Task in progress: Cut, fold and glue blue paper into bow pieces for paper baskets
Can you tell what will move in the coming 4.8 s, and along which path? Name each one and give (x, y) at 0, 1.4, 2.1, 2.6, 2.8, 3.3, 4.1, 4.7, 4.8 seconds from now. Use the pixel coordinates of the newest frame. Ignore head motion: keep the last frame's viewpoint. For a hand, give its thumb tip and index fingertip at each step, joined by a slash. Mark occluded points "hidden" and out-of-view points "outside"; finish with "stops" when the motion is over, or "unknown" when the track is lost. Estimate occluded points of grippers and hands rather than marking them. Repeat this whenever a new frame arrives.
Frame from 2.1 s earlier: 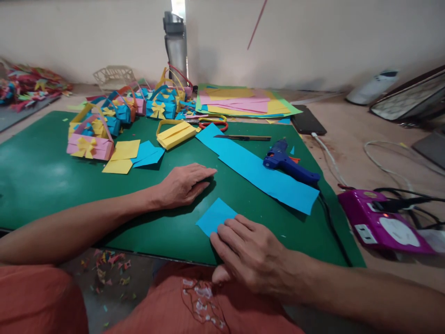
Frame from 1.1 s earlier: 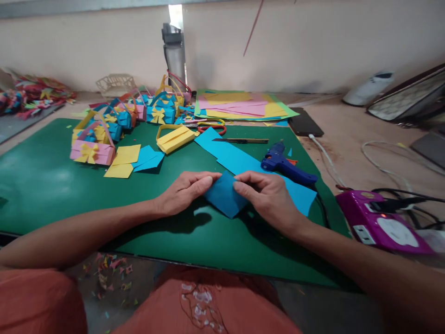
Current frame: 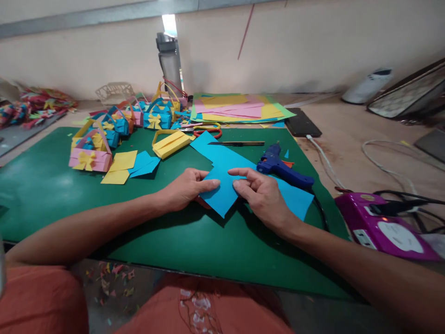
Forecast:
left hand: (224, 181)/(221, 187) (223, 190)/(219, 198) (233, 195)/(229, 204) (232, 192)/(228, 205) (229, 188)/(225, 204) (227, 192)/(222, 205) (227, 187)/(225, 206) (230, 189)/(223, 202) (229, 190)/(225, 200)
right hand: (232, 180)/(226, 175) (225, 198)/(222, 201) (228, 192)/(229, 204) (228, 193)/(229, 205) (227, 193)/(230, 205) (227, 193)/(228, 205) (228, 192)/(231, 203) stops

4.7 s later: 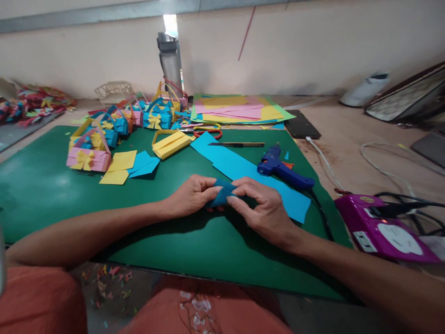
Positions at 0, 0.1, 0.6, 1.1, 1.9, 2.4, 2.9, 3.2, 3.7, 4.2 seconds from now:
left hand: (231, 190)/(224, 203) (230, 191)/(226, 201) (227, 200)/(230, 212) (225, 189)/(221, 211) (228, 194)/(224, 211) (224, 188)/(220, 207) (223, 190)/(217, 207) (224, 193)/(216, 208) (223, 193)/(219, 207) (221, 190)/(221, 205)
right hand: (229, 195)/(232, 204) (230, 196)/(233, 204) (230, 193)/(235, 203) (230, 193)/(237, 206) (229, 193)/(237, 206) (222, 204)/(228, 208) (222, 205)/(226, 207) (222, 207)/(227, 211) (220, 211)/(220, 212) (220, 208)/(218, 210)

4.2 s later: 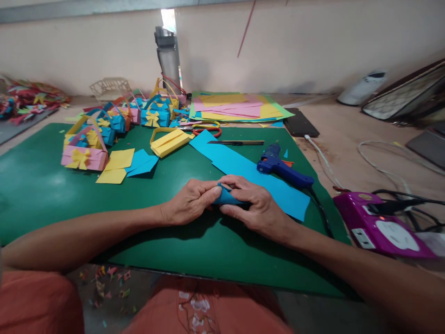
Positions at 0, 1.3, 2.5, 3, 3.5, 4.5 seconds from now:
left hand: (222, 189)/(222, 204) (221, 190)/(208, 204) (223, 198)/(217, 208) (228, 202)/(223, 202) (224, 200)/(223, 205) (225, 193)/(221, 198)
right hand: (220, 207)/(219, 209) (224, 201)/(227, 193) (224, 202)/(223, 204) (227, 195)/(238, 207) (226, 197)/(230, 206) (224, 197)/(243, 208)

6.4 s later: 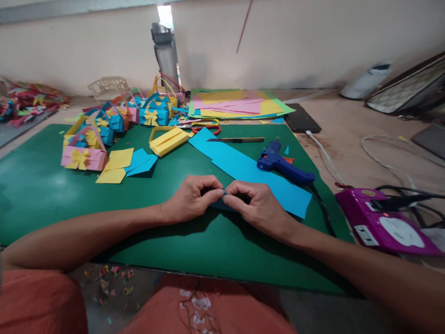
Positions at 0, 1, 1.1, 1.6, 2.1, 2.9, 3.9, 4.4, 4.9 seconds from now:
left hand: (224, 191)/(220, 198) (226, 197)/(219, 204) (226, 198)/(219, 206) (226, 199)/(218, 207) (226, 200)/(216, 209) (225, 200)/(217, 209) (222, 190)/(214, 200) (221, 189)/(214, 198) (221, 198)/(217, 204)
right hand: (223, 195)/(229, 205) (223, 203)/(227, 207) (221, 206)/(226, 209) (223, 208)/(226, 211) (222, 208)/(226, 211) (222, 209)/(227, 213) (223, 203)/(228, 207) (224, 202)/(226, 205) (229, 199)/(229, 204)

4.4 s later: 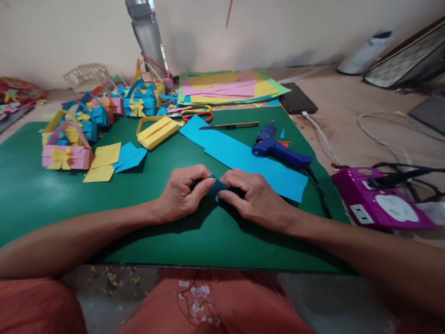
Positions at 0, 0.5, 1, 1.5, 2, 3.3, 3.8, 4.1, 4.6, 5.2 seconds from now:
small blue paper square: (217, 186) (215, 184) (217, 182) (219, 185) (209, 174) (216, 188) (215, 188) (215, 191) stops
left hand: (214, 179)/(208, 188) (215, 188)/(211, 195) (215, 186)/(207, 196) (215, 187)/(210, 196) (206, 176)/(198, 185) (212, 188)/(214, 193) (213, 189)/(213, 194) (212, 191)/(211, 196) stops
right hand: (218, 192)/(221, 195) (224, 188)/(223, 194) (223, 187)/(224, 192) (224, 190)/(220, 194) (226, 184)/(226, 190) (220, 192)/(219, 196) (220, 193)/(222, 199) (219, 195)/(223, 201) stops

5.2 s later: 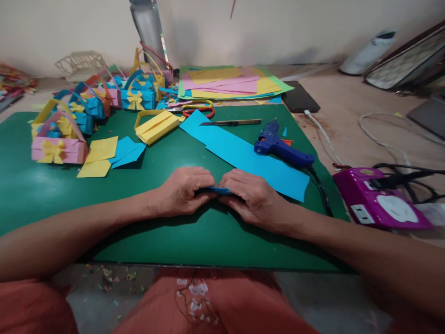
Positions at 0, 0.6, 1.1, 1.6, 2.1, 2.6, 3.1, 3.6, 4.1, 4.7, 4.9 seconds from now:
small blue paper square: (218, 190) (218, 191) (218, 192) (217, 192) (217, 191) (217, 186) (216, 181) (215, 174) (219, 173) (215, 170) (219, 173)
left hand: (215, 191)/(211, 196) (216, 192)/(209, 196) (215, 191)/(209, 196) (215, 192)/(209, 196) (216, 192)/(210, 195) (215, 188)/(210, 194) (213, 186)/(205, 194) (216, 183)/(205, 190) (204, 177)/(194, 186) (224, 183)/(208, 192) (223, 184)/(208, 192)
right hand: (220, 195)/(220, 199) (220, 196)/(220, 200) (220, 196)/(219, 200) (220, 196)/(220, 200) (220, 197)/(219, 200) (221, 191)/(222, 195) (221, 188)/(224, 192) (226, 180)/(224, 170) (231, 178)/(227, 169) (225, 180)/(225, 163) (221, 187)/(227, 193)

